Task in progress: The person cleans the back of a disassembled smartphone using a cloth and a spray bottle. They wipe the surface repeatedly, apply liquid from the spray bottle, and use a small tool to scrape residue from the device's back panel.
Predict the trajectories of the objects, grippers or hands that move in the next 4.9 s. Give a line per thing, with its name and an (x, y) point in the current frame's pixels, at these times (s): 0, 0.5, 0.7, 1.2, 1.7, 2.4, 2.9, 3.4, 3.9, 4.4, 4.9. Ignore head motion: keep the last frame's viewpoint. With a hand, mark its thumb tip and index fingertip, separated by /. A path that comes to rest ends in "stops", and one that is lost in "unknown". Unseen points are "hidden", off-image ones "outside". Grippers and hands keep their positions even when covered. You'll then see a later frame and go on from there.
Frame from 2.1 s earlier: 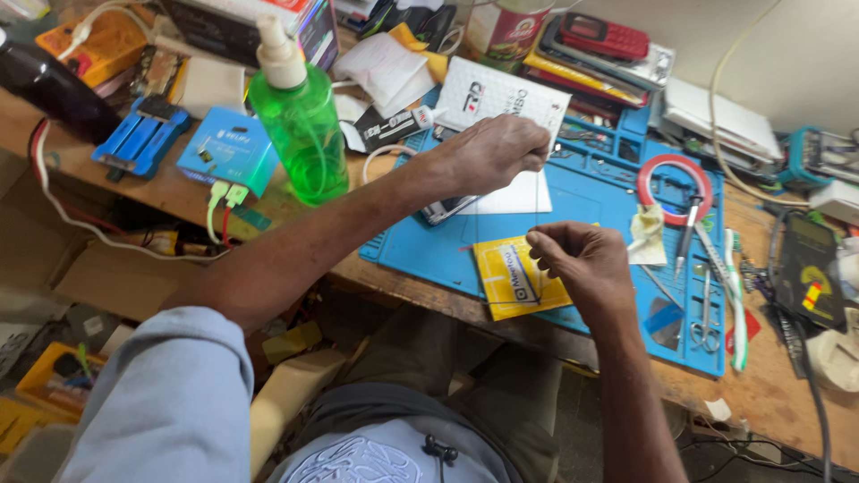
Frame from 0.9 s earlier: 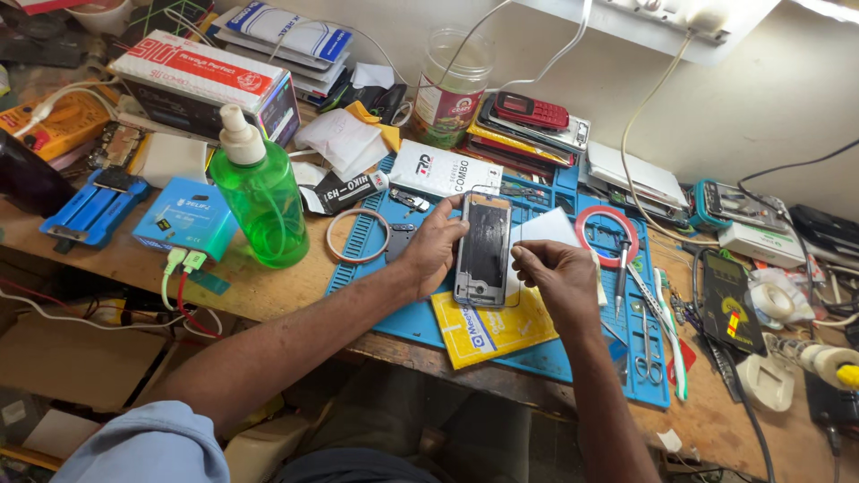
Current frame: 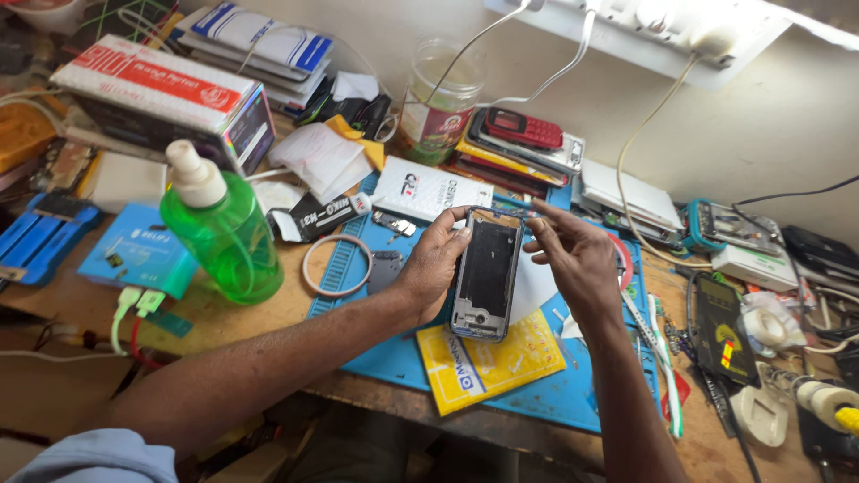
disassembled smartphone body: (486, 275) (486, 280) (484, 282) (484, 281) (484, 284) (484, 291) (480, 295) (482, 298) (476, 295) (482, 278) (474, 300)
thin black phone bezel frame: (489, 274) (483, 283) (478, 286) (483, 286) (483, 288) (483, 295) (479, 299) (481, 303) (474, 300) (480, 283) hidden
left hand: (468, 231)/(482, 213) (472, 219)/(492, 222) (477, 219)/(490, 227) (473, 223)/(484, 223) (473, 226)/(482, 227) (477, 226)/(485, 234) (483, 231)/(482, 236) (488, 233)/(482, 239) (480, 226)/(478, 233) (473, 214)/(474, 220) (491, 236)/(479, 251)
right hand: (534, 229)/(536, 206) (519, 235)/(515, 228) (517, 239)/(513, 234) (518, 242)/(515, 235) (516, 244)/(513, 239) (508, 243)/(506, 249) (507, 245)/(506, 250) (503, 247)/(500, 254) (513, 244)/(504, 251) (512, 245)/(502, 247) (498, 256)/(484, 261)

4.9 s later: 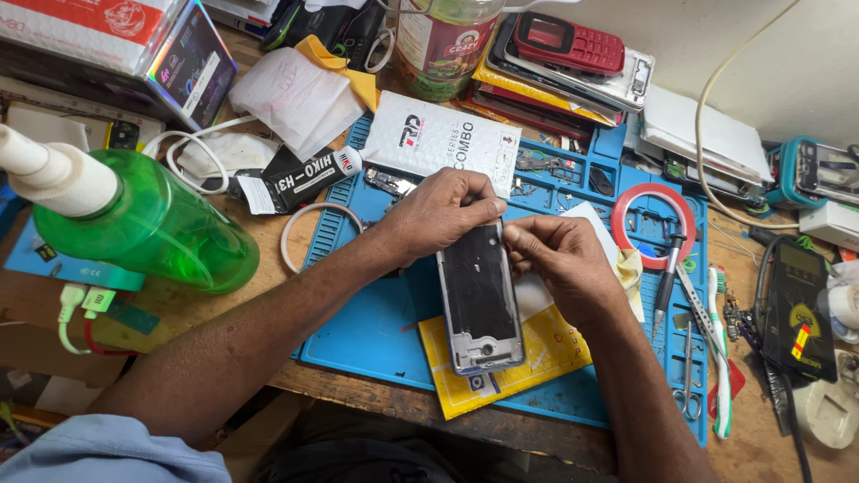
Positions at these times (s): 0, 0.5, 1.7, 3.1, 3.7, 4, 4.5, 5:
disassembled smartphone body: (479, 293) (484, 293) (457, 229) (450, 181) (462, 163) (487, 229) (458, 300) (469, 314)
left hand: (503, 208)/(488, 225) (498, 204)/(490, 220) (452, 141)/(447, 164) (414, 98)/(416, 119) (404, 92)/(407, 109) (433, 143)/(453, 165) (490, 211)/(477, 240) (499, 218)/(486, 246)
right hand: (511, 232)/(495, 236) (509, 237)/(497, 238) (509, 246)/(494, 239) (513, 228)/(511, 199) (525, 221)/(524, 189) (569, 229)/(552, 195) (528, 248)/(507, 233) (515, 237)/(505, 236)

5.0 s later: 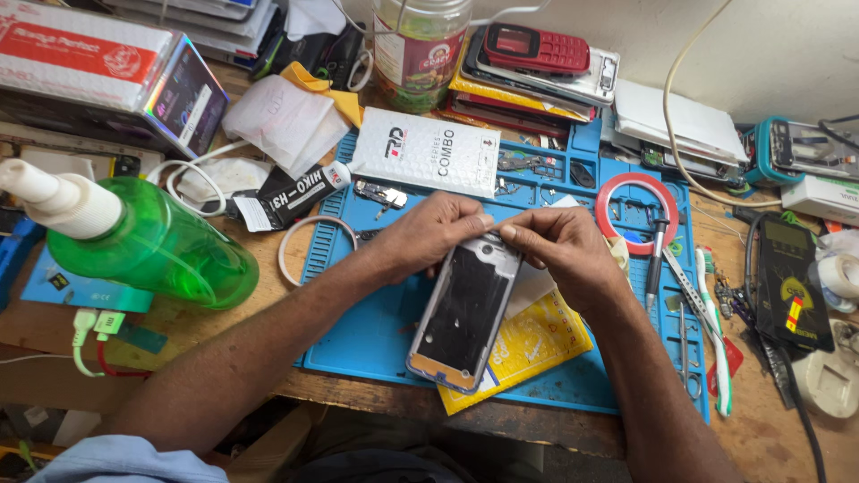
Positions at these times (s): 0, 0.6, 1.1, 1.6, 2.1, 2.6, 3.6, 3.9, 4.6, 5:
disassembled smartphone body: (466, 313) (473, 308) (485, 305) (485, 291) (481, 274) (455, 239) (511, 341) (501, 354) stops
small pale yellow cloth: (619, 252) (619, 252) (619, 252) (619, 252) (619, 252) (619, 252) (619, 252) (619, 252) (490, 388) (470, 300)
left hand: (489, 219)/(479, 247) (485, 214)/(477, 243) (489, 209)/(469, 239) (481, 199)/(473, 229) (469, 184)/(464, 212) (438, 151)/(443, 179) (467, 261)/(452, 265) (461, 256)/(439, 251) (439, 434)/(441, 400) (322, 371)/(320, 337)
right hand: (506, 236)/(497, 236) (513, 227)/(504, 229) (504, 241)/(499, 247) (502, 242)/(495, 248) (505, 249)/(494, 245) (514, 254)/(492, 233) (581, 328)/(581, 323) (641, 298)/(637, 282) (529, 397)/(511, 387) (450, 338)/(445, 310)

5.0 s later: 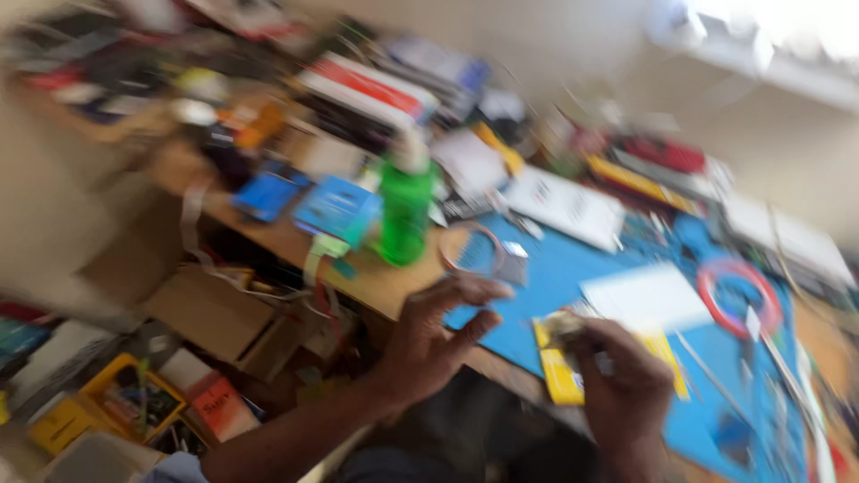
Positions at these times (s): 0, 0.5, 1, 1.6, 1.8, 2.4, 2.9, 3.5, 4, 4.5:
disassembled smartphone body: (607, 357) (607, 357) (607, 357) (607, 357) (607, 357) (607, 357) (607, 357) (590, 326) (589, 336) (588, 346)
small pale yellow cloth: (566, 329) (456, 163) (449, 146) (453, 149) (447, 150) (450, 162) (652, 354) (631, 355) (619, 347) (614, 352)
left hand: (493, 314)/(495, 293) (461, 214)/(426, 138) (457, 198)/(425, 140) (457, 198)/(427, 140) (456, 198)/(422, 134) (459, 212)/(412, 140) (556, 340)/(582, 293) (555, 345)/(576, 285) (553, 341)/(569, 292) (594, 428)/(608, 363)
right hand: (568, 335)/(571, 312) (473, 148)/(448, 141) (444, 152)/(444, 125) (451, 156)/(452, 127) (450, 157)/(452, 128) (449, 165)/(455, 142) (657, 342)/(653, 327) (617, 338)/(620, 317) (609, 333)/(615, 310) (600, 336)/(610, 312)

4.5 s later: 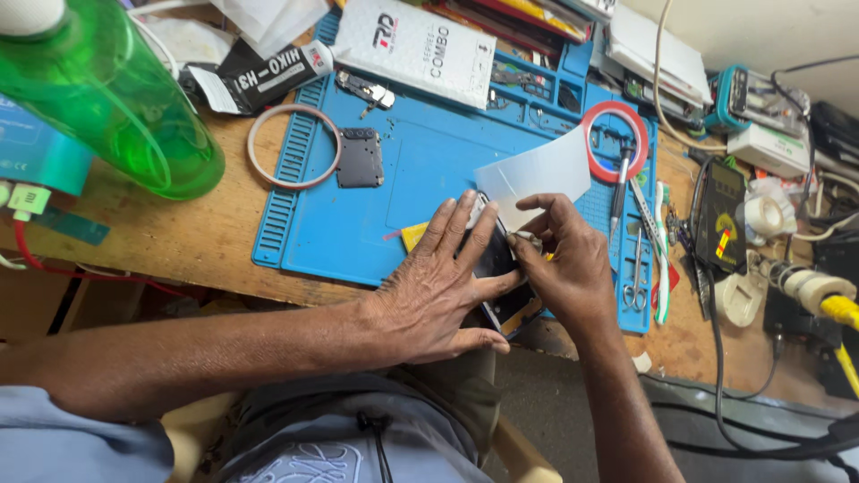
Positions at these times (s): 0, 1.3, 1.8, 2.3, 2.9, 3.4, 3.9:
small pale yellow cloth: (526, 241) (510, 215) (527, 240) (504, 220) (512, 222) (504, 201) (511, 220)
right hand: (511, 241)/(524, 209) (505, 216)/(509, 180) (508, 219)/(512, 186) (506, 217)/(508, 185) (511, 220)/(515, 194) stops

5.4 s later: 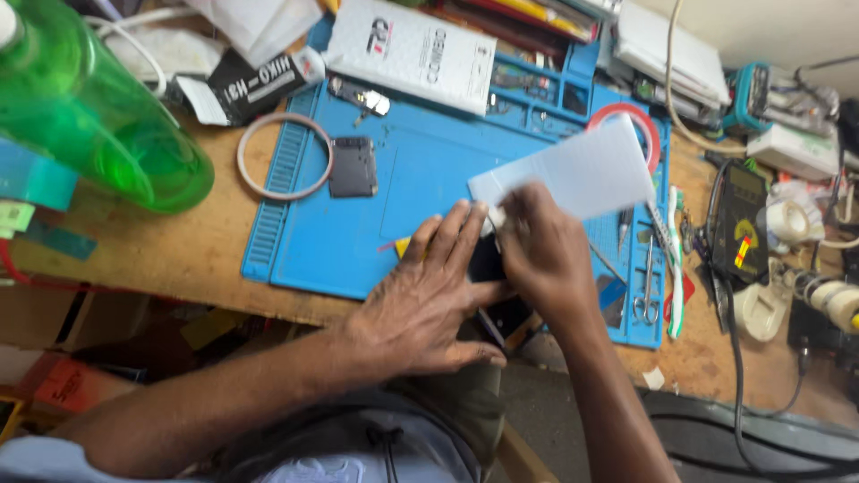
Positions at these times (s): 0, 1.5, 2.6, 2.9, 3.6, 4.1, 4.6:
disassembled smartphone body: (489, 275) (497, 281) (496, 298) (497, 294) (503, 295) (501, 295) (501, 287)
small pale yellow cloth: (498, 216) (529, 256) (539, 293) (544, 297) (573, 304) (548, 294) (536, 271)
left hand: (501, 365)/(520, 283) (494, 375)/(518, 275) (512, 350)/(503, 244) stops
right hand: (508, 233)/(510, 209) (528, 268)/(532, 248) (528, 277)/(536, 260) (531, 279)/(538, 258) (561, 308)/(573, 280) (541, 286)/(544, 260) (540, 285)/(545, 267)

